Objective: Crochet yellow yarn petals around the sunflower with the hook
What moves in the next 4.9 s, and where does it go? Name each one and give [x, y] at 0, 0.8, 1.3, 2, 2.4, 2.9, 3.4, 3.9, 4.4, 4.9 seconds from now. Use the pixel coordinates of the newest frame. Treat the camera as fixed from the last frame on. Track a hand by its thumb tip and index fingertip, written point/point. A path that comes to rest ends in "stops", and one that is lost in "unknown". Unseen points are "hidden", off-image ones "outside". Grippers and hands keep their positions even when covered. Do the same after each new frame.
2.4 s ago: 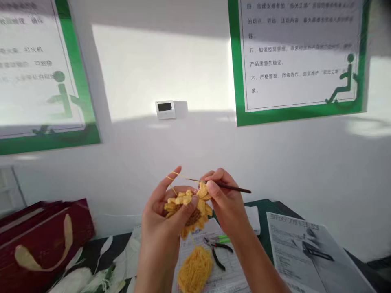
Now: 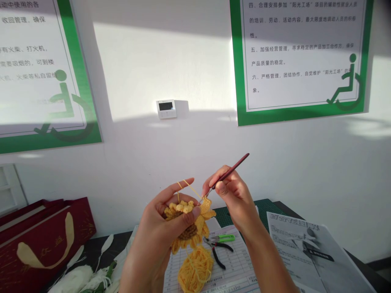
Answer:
yellow crocheted sunflower: [189, 225] [186, 225] [187, 226] [186, 225] [188, 226] [187, 225] [184, 221] [179, 211] [183, 220] [187, 219]
crochet hook with dark red handle: [224, 177] [219, 181] [223, 184] [219, 183] [228, 180] [236, 186] [234, 213] [229, 221] [221, 178] [222, 227]
left hand: [207, 205]/[192, 181] [203, 208]/[187, 176] [203, 209]/[188, 178] [204, 204]/[188, 178] [205, 203]/[191, 181] [205, 201]/[193, 184] [202, 198]/[181, 177] [197, 194]/[173, 174] [198, 200]/[186, 180] [202, 198]/[188, 180]
right hand: [217, 180]/[212, 187] [199, 196]/[205, 192] [201, 199]/[207, 193] [204, 192]/[206, 190] [216, 189]/[215, 192] [215, 194]/[216, 201] [203, 205]/[206, 212] [202, 201]/[196, 203] [212, 175]/[213, 188] [202, 201]/[197, 212]

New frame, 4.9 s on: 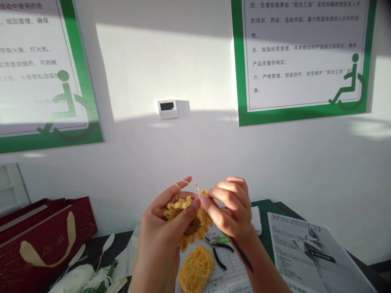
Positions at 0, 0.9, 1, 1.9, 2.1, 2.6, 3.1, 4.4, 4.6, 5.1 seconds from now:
yellow crocheted sunflower: [189, 219] [193, 224] [194, 224] [189, 234] [187, 227] [183, 223] stops
crochet hook with dark red handle: [224, 227] [218, 190] [219, 189] [221, 185] [212, 184] [222, 190] [219, 191] [224, 193] stops
left hand: [203, 198]/[189, 180] [211, 204]/[196, 181] [212, 201]/[196, 179] [206, 218]/[198, 204] [203, 209]/[194, 206] [201, 203]/[189, 188] [204, 205]/[190, 195] [200, 200]/[184, 175] [204, 206]/[183, 175] [203, 199]/[183, 174]
right hand: [203, 201]/[198, 211] [211, 187]/[213, 199] [211, 186]/[214, 198] [221, 177]/[219, 192] [211, 176]/[209, 191] [197, 198]/[203, 195] [202, 199]/[206, 194] [205, 200]/[209, 197] [205, 197]/[208, 198] [204, 195]/[207, 196]

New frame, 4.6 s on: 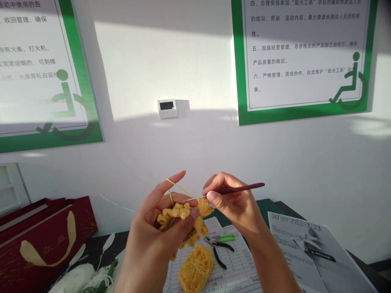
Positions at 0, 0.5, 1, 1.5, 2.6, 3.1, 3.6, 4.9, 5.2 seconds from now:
yellow crocheted sunflower: [186, 223] [185, 223] [184, 221] [184, 222] [187, 224] [185, 223] [190, 232] [185, 226] [186, 222]
crochet hook with dark red handle: [225, 191] [224, 190] [222, 191] [218, 189] [220, 188] [227, 194] [228, 191] [236, 227] [222, 231]
left hand: [204, 205]/[183, 174] [202, 199]/[182, 173] [203, 203]/[181, 173] [203, 205]/[182, 175] [203, 200]/[185, 176] [203, 201]/[182, 175] [204, 205]/[191, 179] [202, 203]/[185, 180] [200, 198]/[186, 179]
right hand: [204, 196]/[208, 198] [204, 194]/[207, 196] [202, 205]/[207, 193] [204, 200]/[206, 193] [201, 197]/[208, 197] [204, 195]/[211, 201] [205, 194]/[205, 194] [205, 208]/[204, 217] [206, 205]/[201, 211]

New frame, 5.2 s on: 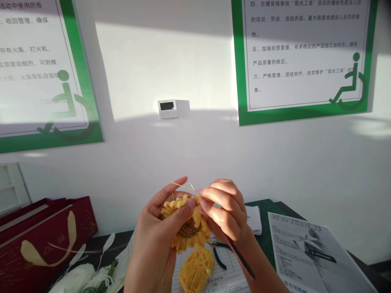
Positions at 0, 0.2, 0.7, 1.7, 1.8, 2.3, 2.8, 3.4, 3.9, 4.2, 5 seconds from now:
yellow crocheted sunflower: [186, 222] [181, 214] [186, 222] [190, 229] [192, 229] [194, 240] [178, 223] [186, 230] [187, 232] [187, 230] [183, 215]
crochet hook with dark red handle: [222, 231] [240, 228] [227, 187] [217, 190] [221, 190] [245, 199] [226, 190] [218, 184] [232, 182] [237, 190] [220, 230]
left hand: [200, 198]/[186, 180] [197, 196]/[183, 182] [201, 200]/[189, 189] [208, 209]/[191, 177] [209, 211]/[188, 175] [208, 214]/[200, 187] [199, 202]/[185, 183] [202, 207]/[192, 190] [202, 209]/[197, 201] [202, 207]/[195, 202] [199, 193]/[183, 177]
right hand: [206, 205]/[201, 212] [212, 204]/[204, 208] [206, 190]/[210, 193] [208, 190]/[213, 199] [208, 192]/[216, 197] [225, 204]/[223, 206] [205, 191]/[212, 195] [211, 184]/[207, 189] [222, 190]/[218, 195] [221, 196]/[217, 204] [200, 202]/[196, 211]

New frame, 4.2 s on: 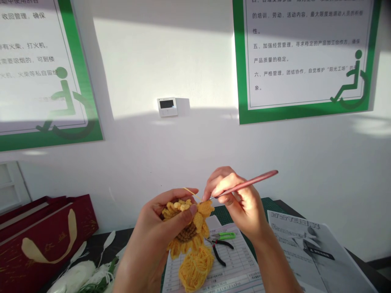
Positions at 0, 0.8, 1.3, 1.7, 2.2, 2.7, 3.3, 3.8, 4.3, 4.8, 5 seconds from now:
yellow crocheted sunflower: [187, 228] [183, 213] [184, 219] [183, 216] [193, 235] [188, 220] [191, 239] [184, 222] [188, 226] stops
crochet hook with dark red handle: [238, 188] [220, 227] [225, 177] [226, 199] [233, 179] [234, 228] [222, 184] [228, 204] [215, 183] [231, 179] [234, 180]
left hand: [202, 204]/[195, 200] [199, 191]/[183, 175] [199, 199]/[188, 183] [198, 194]/[185, 182] [205, 210]/[199, 195] [203, 198]/[190, 186] [208, 221]/[200, 207] [202, 201]/[190, 185] [203, 203]/[194, 185] [204, 204]/[197, 196] [204, 205]/[197, 195]
right hand: [221, 193]/[217, 202] [200, 200]/[196, 209] [218, 173]/[215, 188] [202, 197]/[205, 201] [229, 179]/[223, 189] [208, 201]/[205, 210] [221, 176]/[220, 193] [200, 199]/[201, 200] [208, 184]/[206, 189] [222, 183]/[217, 189] [222, 185]/[218, 190]

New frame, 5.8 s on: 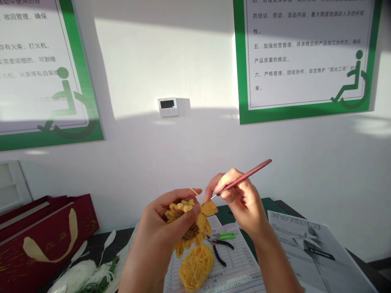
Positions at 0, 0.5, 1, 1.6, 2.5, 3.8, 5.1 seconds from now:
yellow crocheted sunflower: [191, 225] [187, 220] [181, 208] [184, 215] [190, 222] [187, 215] [191, 227]
crochet hook with dark red handle: [237, 181] [232, 224] [221, 233] [230, 183] [218, 183] [220, 184] [233, 177]
left hand: [205, 204]/[198, 196] [203, 199]/[189, 188] [198, 192]/[178, 175] [198, 195]/[184, 179] [204, 203]/[196, 190] [201, 198]/[191, 188] [207, 206]/[194, 184]
right hand: [222, 189]/[217, 196] [203, 206]/[202, 213] [205, 199]/[197, 202] [209, 184]/[215, 190] [210, 180]/[212, 193] [206, 183]/[205, 188] [225, 182]/[220, 187]

